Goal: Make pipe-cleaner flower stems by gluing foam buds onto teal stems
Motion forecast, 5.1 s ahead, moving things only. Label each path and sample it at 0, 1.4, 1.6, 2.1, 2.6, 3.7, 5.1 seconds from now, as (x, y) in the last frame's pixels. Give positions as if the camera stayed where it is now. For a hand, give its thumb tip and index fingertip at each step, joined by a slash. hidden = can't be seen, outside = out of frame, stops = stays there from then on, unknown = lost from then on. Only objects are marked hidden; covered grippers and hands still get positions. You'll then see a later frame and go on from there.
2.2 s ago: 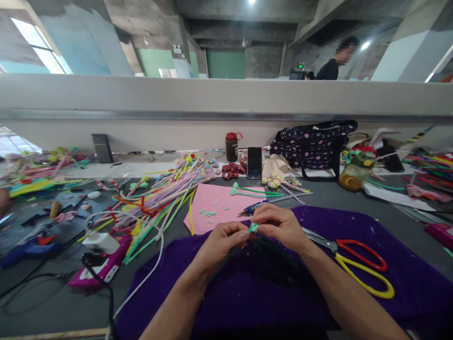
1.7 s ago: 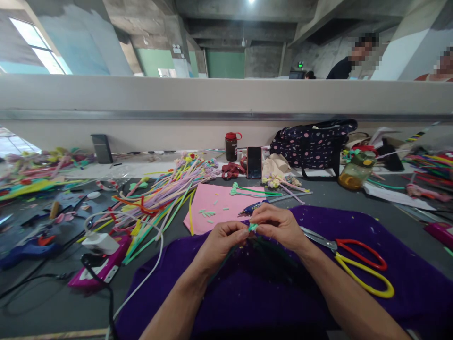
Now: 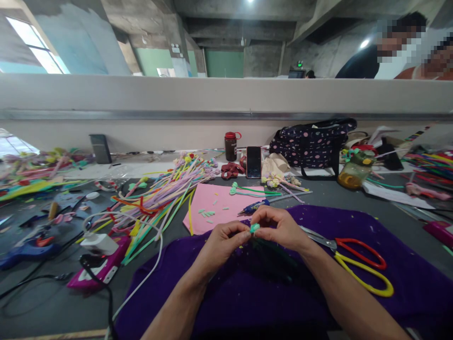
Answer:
teal pipe-cleaner stem with mint foam bud: (254, 229) (223, 265) (223, 265) (223, 265) (223, 263) (216, 271) (226, 259)
left hand: (250, 234)/(253, 239) (245, 225)/(250, 237) (246, 225)/(250, 237) (246, 227)/(249, 239) stops
right hand: (254, 234)/(253, 228) (251, 230)/(248, 217) (251, 229)/(248, 218) (252, 227)/(247, 220) (254, 229)/(247, 213) (257, 224)/(254, 223) (259, 218)/(253, 219)

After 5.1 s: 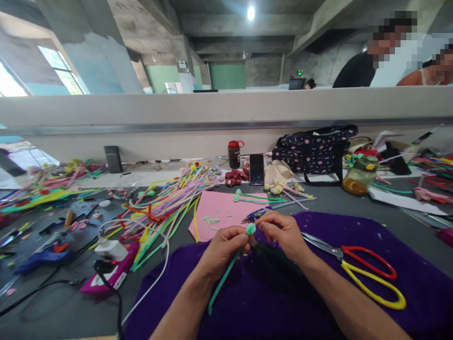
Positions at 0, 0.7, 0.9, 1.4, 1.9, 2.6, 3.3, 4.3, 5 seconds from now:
teal pipe-cleaner stem with mint foam bud: (231, 264) (232, 261) (231, 263) (232, 263) (233, 260) (234, 254) (235, 256) (237, 254) (237, 250)
left hand: (249, 236)/(251, 243) (248, 233)/(250, 239) (249, 233)/(251, 239) (250, 233)/(250, 241) (251, 232)/(250, 241) (249, 229)/(248, 237) (247, 229)/(243, 241) stops
right hand: (262, 224)/(257, 225) (259, 227)/(252, 219) (258, 231)/(253, 211) (258, 235)/(250, 219) (258, 234)/(251, 221) (260, 230)/(254, 210) (251, 229)/(253, 231) (255, 221)/(257, 228) (257, 219)/(260, 231)

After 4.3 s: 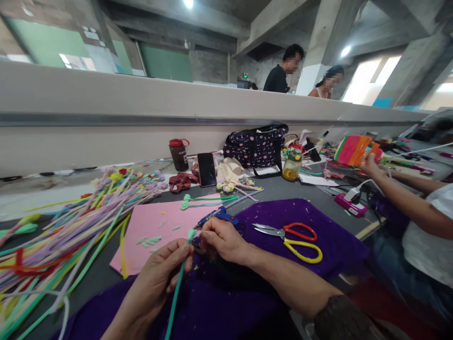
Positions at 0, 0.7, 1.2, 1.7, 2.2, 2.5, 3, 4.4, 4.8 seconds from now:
teal pipe-cleaner stem with mint foam bud: (178, 282) (179, 277) (179, 278) (176, 299) (177, 306) (179, 303) (177, 307) (169, 316) (177, 304)
left hand: (191, 246)/(188, 262) (189, 244)/(187, 260) (191, 244)/(189, 260) (195, 253)/(188, 263) (198, 251)/(193, 262) (198, 250)/(193, 261) (198, 251)/(194, 263) (187, 247)/(195, 254) (192, 247)/(197, 254)
right hand: (201, 234)/(204, 241) (203, 231)/(209, 242) (203, 231)/(208, 241) (205, 232)/(202, 233) (209, 227)/(213, 242) (203, 238)/(199, 236) (205, 241)/(198, 238) (202, 240)/(198, 236) (205, 236)/(203, 231)

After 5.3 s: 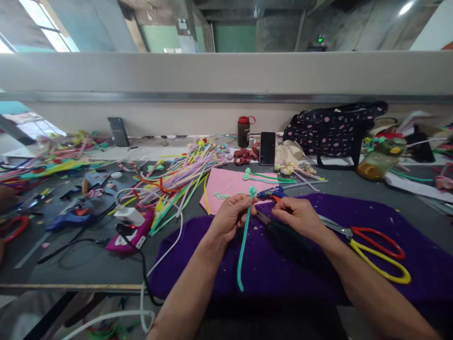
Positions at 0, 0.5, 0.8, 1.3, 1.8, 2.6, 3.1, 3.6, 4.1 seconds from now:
teal pipe-cleaner stem with mint foam bud: (245, 236) (243, 239) (244, 237) (243, 239) (255, 237) (269, 224) stops
scissors with red and yellow handles: (355, 237) (355, 237) (352, 237) (354, 240) (406, 226) (277, 218) stops
left hand: (253, 199)/(257, 203) (253, 199)/(256, 201) (251, 199)/(255, 201) (251, 198)/(256, 201) (257, 204)/(258, 207) (260, 205)/(262, 204) (263, 206)/(263, 206) stops
right hand: (276, 211)/(278, 216) (345, 236)/(342, 227) (356, 244)/(348, 229) (375, 253)/(355, 226) (385, 245)/(380, 212) (276, 232)/(276, 198) (273, 228)/(276, 196) stops

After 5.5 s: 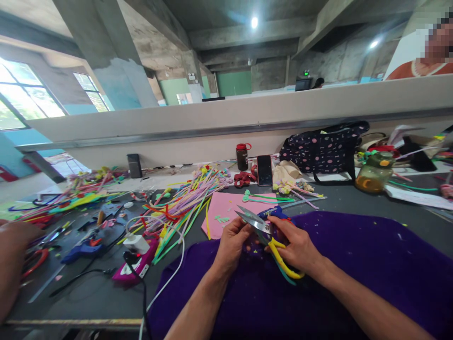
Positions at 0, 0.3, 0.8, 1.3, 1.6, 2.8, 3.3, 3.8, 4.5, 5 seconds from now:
teal pipe-cleaner stem with mint foam bud: (268, 249) (264, 251) (265, 252) (265, 252) (265, 252) (263, 251) (262, 252) (270, 261) (273, 264) (278, 267)
scissors with red and yellow handles: (270, 236) (279, 234) (272, 238) (271, 236) (270, 236) (271, 237) (271, 238) (276, 223) (275, 224) (274, 227)
left hand: (254, 225)/(255, 225) (249, 221)/(253, 224) (253, 223)/(256, 227) (254, 225)/(258, 228) (253, 225)/(257, 227) (253, 225)/(255, 228) (251, 224)/(254, 227) (256, 227)/(261, 227) (261, 231)/(265, 227) (261, 230)/(265, 233)
right hand: (271, 248)/(269, 219) (274, 241)/(271, 217) (271, 251)/(269, 219) (272, 249)/(269, 219) (270, 250)/(269, 220) (270, 250)/(269, 220) (271, 249)/(268, 221) (265, 239)/(265, 219) (262, 239)/(262, 220) (264, 242)/(264, 218)

